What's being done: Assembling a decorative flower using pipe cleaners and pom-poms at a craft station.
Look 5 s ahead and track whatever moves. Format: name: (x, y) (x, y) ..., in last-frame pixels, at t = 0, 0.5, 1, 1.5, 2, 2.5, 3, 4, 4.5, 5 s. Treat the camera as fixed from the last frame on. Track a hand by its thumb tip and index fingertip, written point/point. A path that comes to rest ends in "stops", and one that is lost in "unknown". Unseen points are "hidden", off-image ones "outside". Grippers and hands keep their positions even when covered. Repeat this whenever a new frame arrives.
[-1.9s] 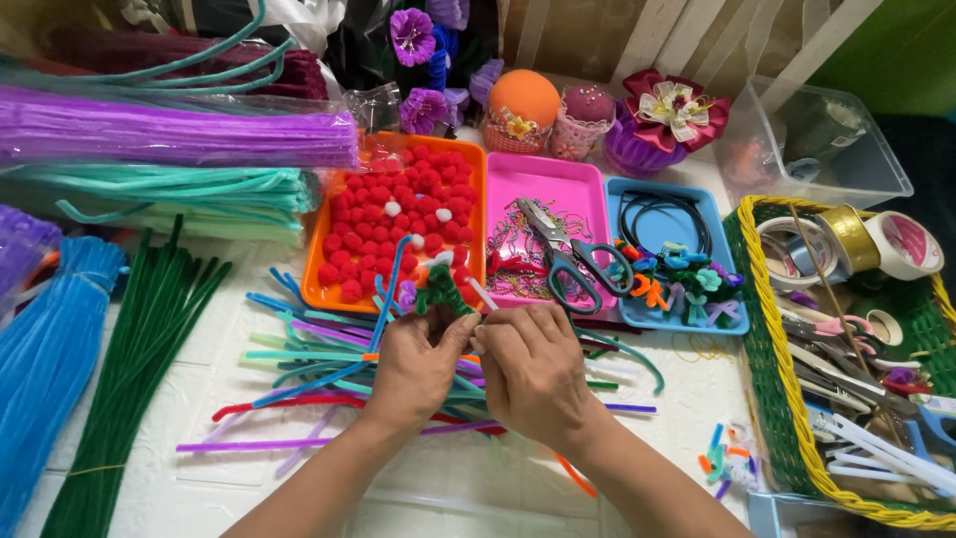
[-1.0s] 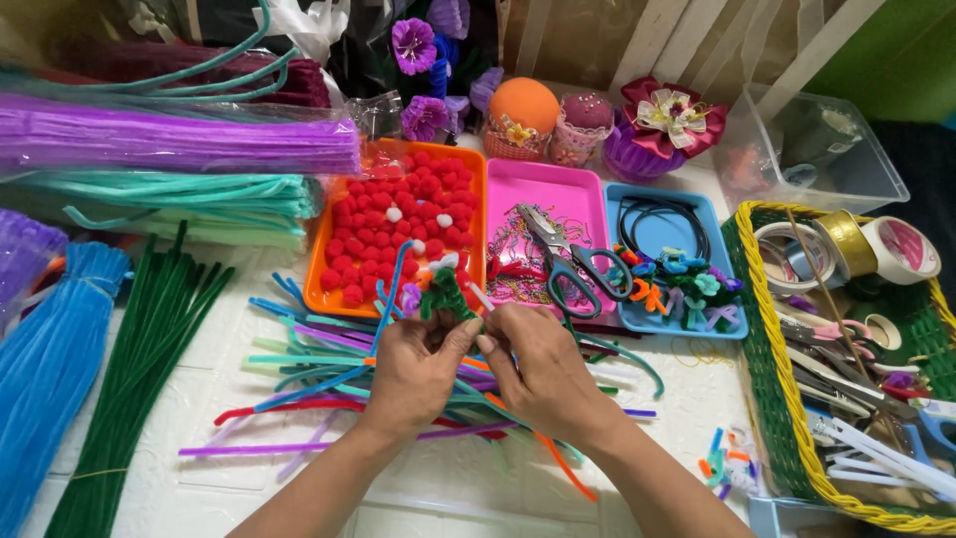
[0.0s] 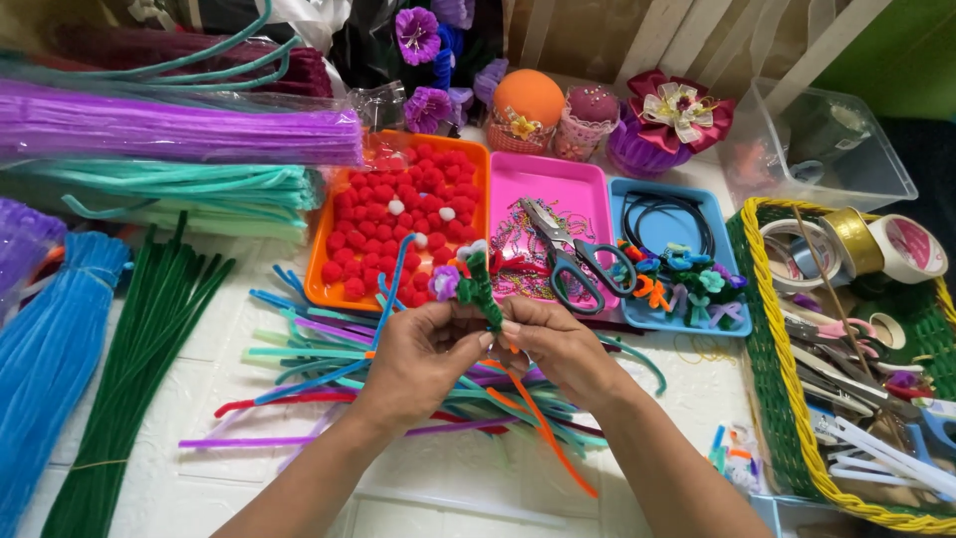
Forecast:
small pipe-cleaner flower bouquet: (474, 284) (466, 293) (473, 308) (455, 284) (443, 290) (441, 299) (436, 289) (412, 261) (460, 276) (485, 258)
left hand: (492, 336)/(496, 320) (481, 336)/(483, 328) (475, 335)/(486, 336) (482, 321)/(485, 314) (481, 322)/(475, 305) (482, 318)/(472, 301) (480, 315)/(465, 295) (443, 284)/(441, 285) (496, 312)/(496, 309) (508, 284)/(515, 297)
right hand: (506, 326)/(502, 341) (490, 321)/(490, 328) (499, 336)/(492, 346) (493, 321)/(489, 334) (496, 320)/(491, 341) (496, 313)/(493, 337) (492, 318)/(484, 319) (471, 337)/(459, 305) (489, 320)/(476, 342) (504, 305)/(483, 322)

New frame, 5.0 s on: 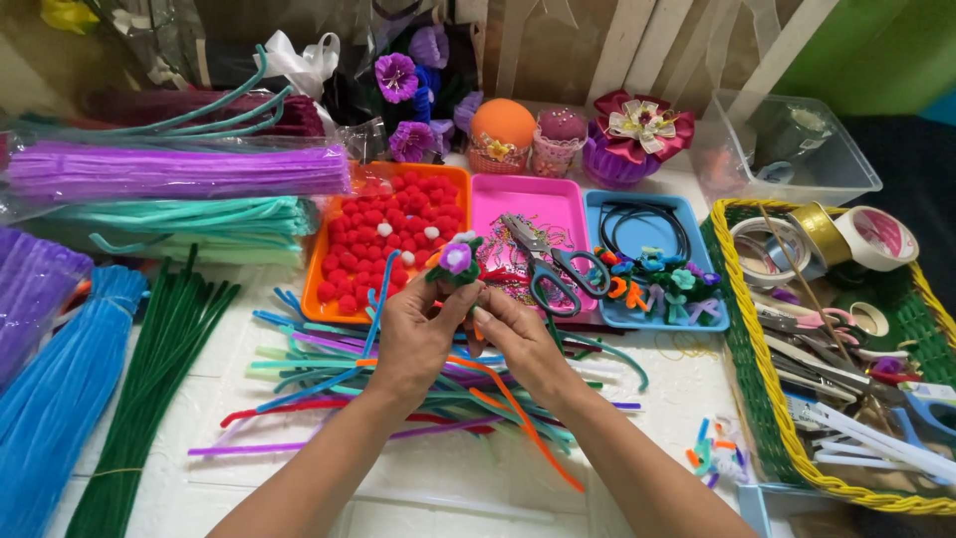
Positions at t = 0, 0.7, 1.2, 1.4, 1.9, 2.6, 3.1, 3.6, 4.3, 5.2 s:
small pipe-cleaner flower bouquet: (456, 265) (476, 237) (465, 242) (450, 237) (447, 236) (446, 266) (450, 267) (452, 253) (473, 260) (475, 272)
scissors with black and teal handles: (545, 260) (545, 260) (545, 260) (545, 260) (542, 255) (557, 250) (575, 212) (581, 211) (538, 234) (529, 246)
left hand: (476, 285)/(483, 297) (504, 262)/(511, 264) (511, 275)/(511, 278) (487, 264)/(488, 266) (481, 261)/(485, 248) (492, 273)/(496, 250) (466, 278)/(467, 255) (482, 280)/(483, 272) (460, 277)/(481, 283) (482, 282)/(499, 294)
right hand: (478, 308)/(460, 324) (508, 284)/(483, 300) (507, 281)/(476, 292) (512, 279)/(503, 281) (562, 286)/(567, 260) (595, 294)/(579, 257) (598, 246)/(590, 225) (578, 282)/(559, 231) (529, 309)/(527, 231) (522, 318)/(535, 228)

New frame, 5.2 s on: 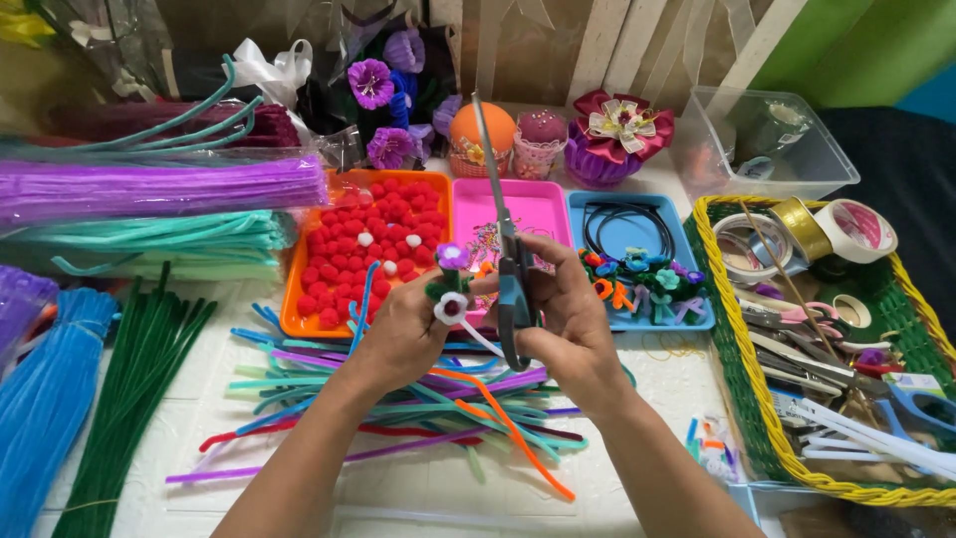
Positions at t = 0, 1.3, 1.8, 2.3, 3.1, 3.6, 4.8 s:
small pipe-cleaner flower bouquet: (454, 284) (463, 297) (491, 286) (476, 292) stops
scissors with black and teal handles: (508, 257) (520, 271) (539, 262) (522, 281) (523, 270) (526, 270) (517, 275)
left hand: (463, 293)/(481, 304) (495, 309)/(504, 252) (469, 302)/(500, 270) (473, 284)/(466, 276) (464, 280)/(469, 269) (480, 289)/(485, 267) (484, 294)/(475, 292)
right hand: (503, 331)/(513, 238) (500, 314)/(501, 269) (514, 297)/(525, 257) (500, 301)/(518, 260) (501, 293)/(497, 251) (502, 294)/(509, 261) (494, 303)/(488, 270)

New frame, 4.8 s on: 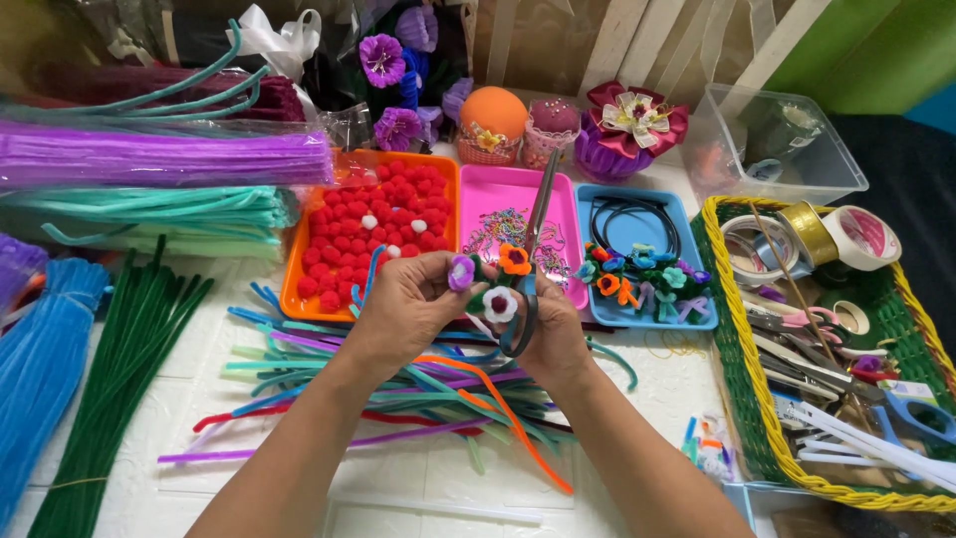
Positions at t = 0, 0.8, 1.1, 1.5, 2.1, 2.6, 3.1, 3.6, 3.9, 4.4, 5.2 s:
small pipe-cleaner flower bouquet: (491, 279) (478, 281) (473, 283) (486, 269) (492, 270) (481, 272) (462, 286) (473, 274) (473, 273) (419, 229) (387, 246)
scissors with black and teal handles: (527, 266) (519, 275) (510, 282) (521, 284) (520, 281) (514, 288) (487, 309) (510, 290) (512, 279) (539, 256) (463, 290)
left hand: (495, 284)/(486, 281) (460, 291)/(476, 286) (461, 292)/(475, 287) (466, 269)/(482, 252) (490, 281)/(488, 245) (484, 277)/(487, 256) (464, 268)/(476, 276) (475, 315)/(486, 267) (489, 318)/(497, 264) (440, 247)/(450, 235) (444, 274)/(455, 257)
right hand: (501, 293)/(496, 260) (496, 305)/(500, 265) (484, 316)/(493, 277) (492, 304)/(510, 272) (492, 298)/(508, 269) (488, 304)/(502, 272) (468, 326)/(476, 293) (487, 312)/(497, 275) (489, 314)/(494, 271) (523, 282)/(506, 230) (455, 344)/(478, 297)

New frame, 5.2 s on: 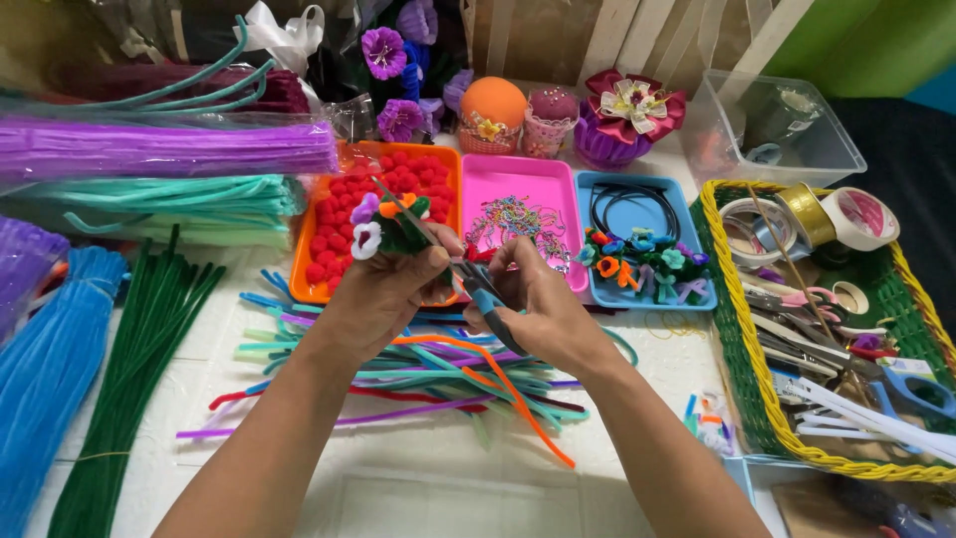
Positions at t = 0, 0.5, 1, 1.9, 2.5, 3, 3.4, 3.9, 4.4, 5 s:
small pipe-cleaner flower bouquet: (393, 227) (377, 275) (412, 301) (587, 370) (651, 378) (655, 376) (606, 345) (478, 265) (458, 274) (455, 268)
scissors with black and teal handles: (466, 269) (525, 281) (495, 429) (642, 430) (687, 442) (694, 440) (717, 433) (611, 333) (536, 292) (529, 287)
left hand: (448, 253)/(457, 238) (435, 289)/(438, 263) (469, 311)/(459, 295) (644, 389)/(637, 382) (695, 405)/(691, 405) (699, 403)/(695, 401) (652, 379)/(648, 368) (512, 308)/(525, 310) (486, 321)/(495, 306) (474, 311)/(482, 302)
right hand: (458, 319)/(481, 277) (521, 319)/(518, 319) (512, 474)/(486, 469) (634, 467)/(591, 463) (689, 474)/(640, 502) (698, 471)/(656, 506) (744, 479)/(653, 470) (597, 371)/(590, 372) (538, 333)/(576, 321) (542, 307)/(565, 290)

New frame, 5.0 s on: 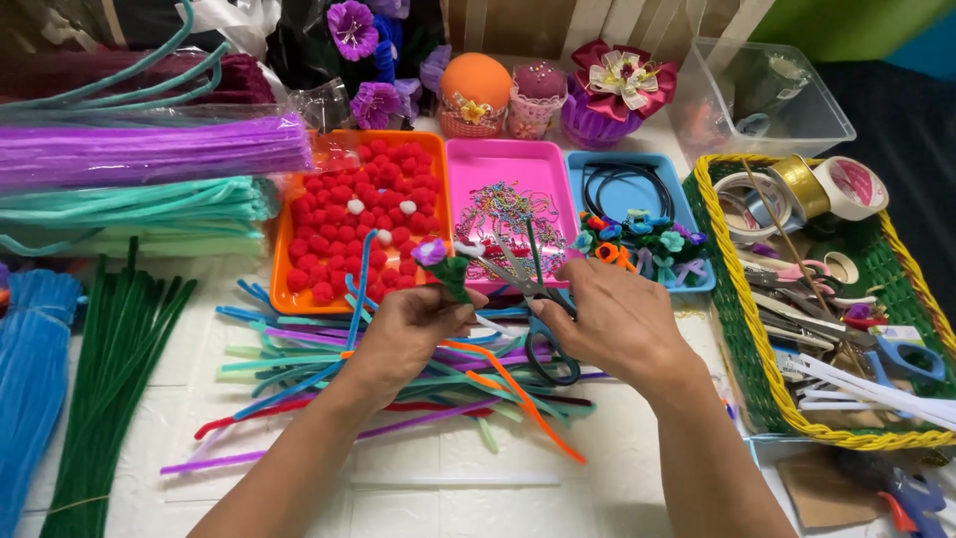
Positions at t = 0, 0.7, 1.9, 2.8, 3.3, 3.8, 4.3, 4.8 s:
small pipe-cleaner flower bouquet: (447, 267) (488, 248) (478, 256) (468, 251) (417, 270) (435, 282) (470, 301) (468, 304)
scissors with black and teal handles: (538, 296) (563, 296) stops
left hand: (470, 312)/(478, 301) (473, 313)/(489, 304) (465, 307)/(479, 306) (442, 288)/(460, 269) (432, 284)/(439, 276) (439, 288)/(450, 291) (462, 306)/(472, 299) (461, 310)/(482, 303)
right hand: (543, 304)/(564, 283) (485, 288)/(477, 276) (469, 291)/(464, 277) (465, 278)/(476, 274) (461, 285)/(464, 268) (467, 292)/(467, 284) (472, 304)/(461, 277) (473, 284)/(467, 288)

